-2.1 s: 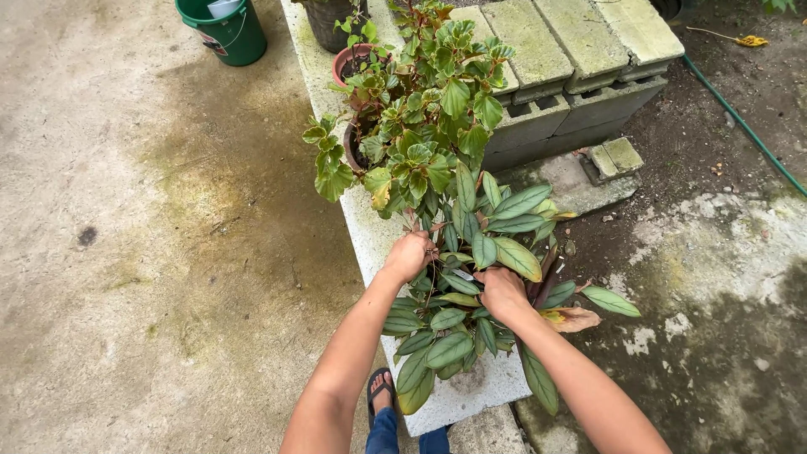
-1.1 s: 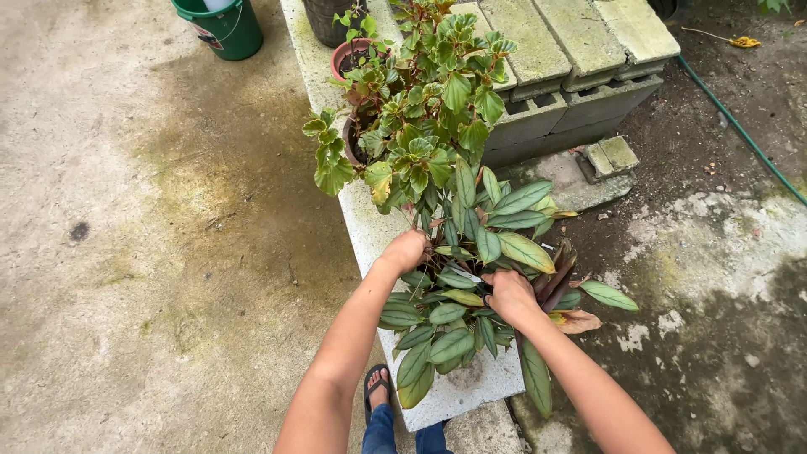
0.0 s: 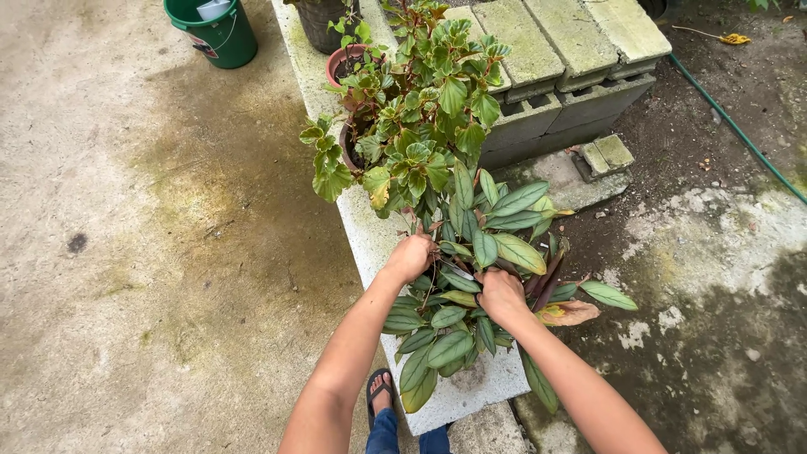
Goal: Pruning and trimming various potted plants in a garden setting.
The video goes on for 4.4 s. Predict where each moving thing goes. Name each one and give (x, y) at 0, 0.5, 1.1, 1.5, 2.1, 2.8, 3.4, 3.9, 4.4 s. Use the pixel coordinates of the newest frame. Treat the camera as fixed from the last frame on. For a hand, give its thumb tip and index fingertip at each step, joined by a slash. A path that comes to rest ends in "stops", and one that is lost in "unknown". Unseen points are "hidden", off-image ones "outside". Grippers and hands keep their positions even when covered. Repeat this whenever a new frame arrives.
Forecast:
black-handled scissors: (477, 279) (478, 271) (470, 256) (470, 256) (459, 275) (473, 235) (479, 265) (472, 251) (469, 253)
bunch of dried stems and leaves: (424, 245) (391, 233) (427, 231) (412, 238) (423, 239) (424, 244) (426, 247) (433, 255) (434, 251)
left hand: (430, 258)/(433, 253) (390, 208)/(395, 217) (433, 230)/(437, 224) (420, 233)/(415, 234) (430, 225)/(427, 228) (437, 233)/(439, 234) (437, 233)/(429, 247) (454, 250)/(434, 254) (459, 263)/(437, 238)
right hand: (479, 296)/(476, 274) (474, 290)/(483, 273) (460, 273)/(467, 240) (472, 284)/(477, 255) (482, 290)/(464, 270) (470, 257)/(466, 231) (482, 286)/(478, 254) (491, 260)/(491, 247) (492, 263)/(493, 254)

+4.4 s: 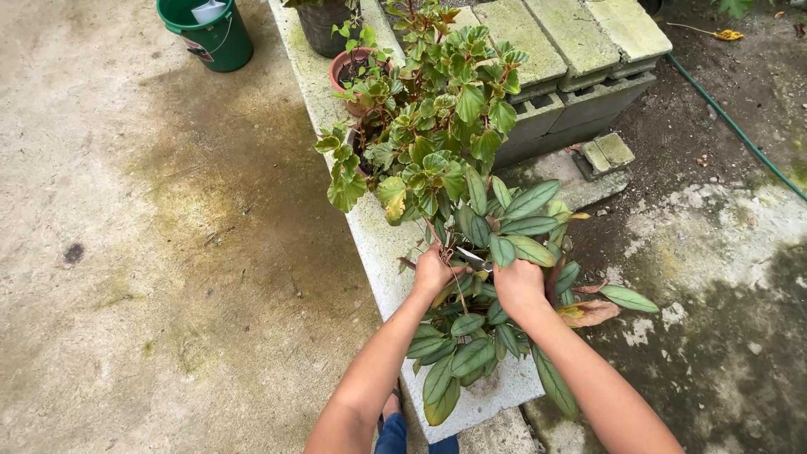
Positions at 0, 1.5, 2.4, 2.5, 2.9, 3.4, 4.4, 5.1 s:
black-handled scissors: (480, 261) (464, 264) (478, 271) (475, 268) (463, 265) (467, 261) (486, 252) (472, 262)
bunch of dried stems and leaves: (444, 260) (407, 257) (424, 256) (426, 257) (431, 258) (417, 248) (433, 248) (403, 259)
left hand: (470, 272)/(446, 246) (405, 238)/(408, 240) (440, 250)/(429, 245) (439, 259)/(430, 253) (441, 267)/(430, 253) (427, 227)/(420, 239) (442, 235)/(438, 239) (415, 238)/(416, 249)
right hand: (505, 271)/(504, 261) (485, 272)/(468, 256) (493, 272)/(494, 277) (491, 267)/(493, 280) (484, 262)/(483, 270) (486, 268)/(478, 261) (485, 273)/(493, 256) (479, 286)/(481, 258)

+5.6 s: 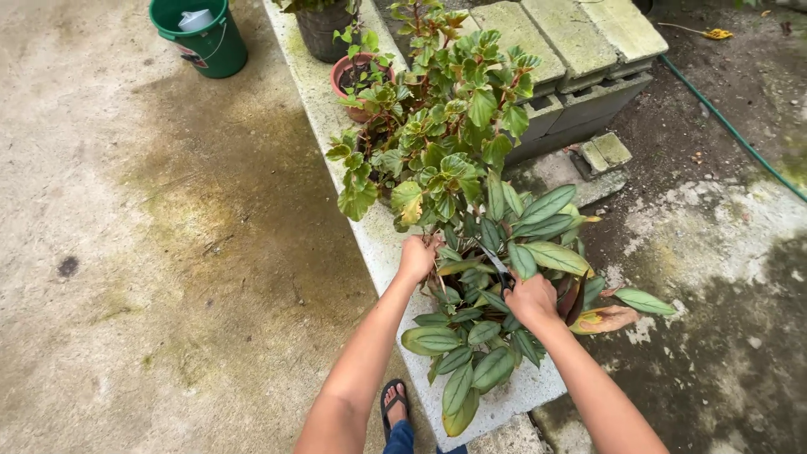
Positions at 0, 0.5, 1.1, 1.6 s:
bunch of dried stems and leaves: (431, 259) (442, 236) (455, 240) (421, 251)
left hand: (440, 236)/(438, 243) (454, 238)/(446, 225) (458, 239)/(462, 235) (438, 229)/(436, 229)

